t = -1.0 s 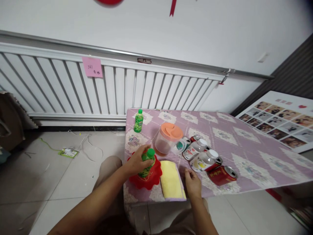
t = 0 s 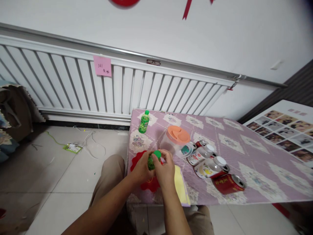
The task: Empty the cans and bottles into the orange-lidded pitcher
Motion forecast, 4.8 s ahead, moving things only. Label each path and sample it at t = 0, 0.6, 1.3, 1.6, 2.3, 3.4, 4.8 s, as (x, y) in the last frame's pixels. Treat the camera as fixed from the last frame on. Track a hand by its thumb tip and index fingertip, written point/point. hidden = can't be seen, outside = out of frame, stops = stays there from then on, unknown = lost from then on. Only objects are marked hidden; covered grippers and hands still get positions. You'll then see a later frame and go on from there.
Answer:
green bottle cap: (157, 155) (157, 154) (157, 154) (158, 154) (169, 152) (190, 188) (190, 186)
right hand: (154, 154)/(158, 152) (156, 156)/(162, 147) (154, 156)/(162, 147) (155, 156)/(157, 150) (166, 153)/(167, 149) (192, 193)/(188, 185) (191, 189)/(191, 183)

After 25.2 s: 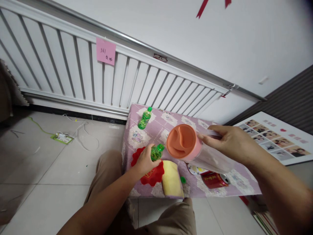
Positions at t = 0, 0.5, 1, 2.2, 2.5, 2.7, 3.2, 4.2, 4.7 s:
green bottle cap: (183, 180) (183, 180) (183, 180) (183, 180) (183, 180) (183, 180) (185, 181) (188, 183) (193, 174)
clear pitcher with orange lid: (197, 151) (197, 151) (197, 151) (189, 155) (186, 155) (187, 144) (176, 142) stops
right hand: (196, 136)/(214, 142) (195, 136)/(212, 142) (195, 136)/(211, 141) (197, 141)/(211, 150) (202, 141)/(210, 150) (210, 135)/(211, 145) (194, 144)/(188, 148) (184, 183)/(185, 178) (188, 173)/(187, 169)

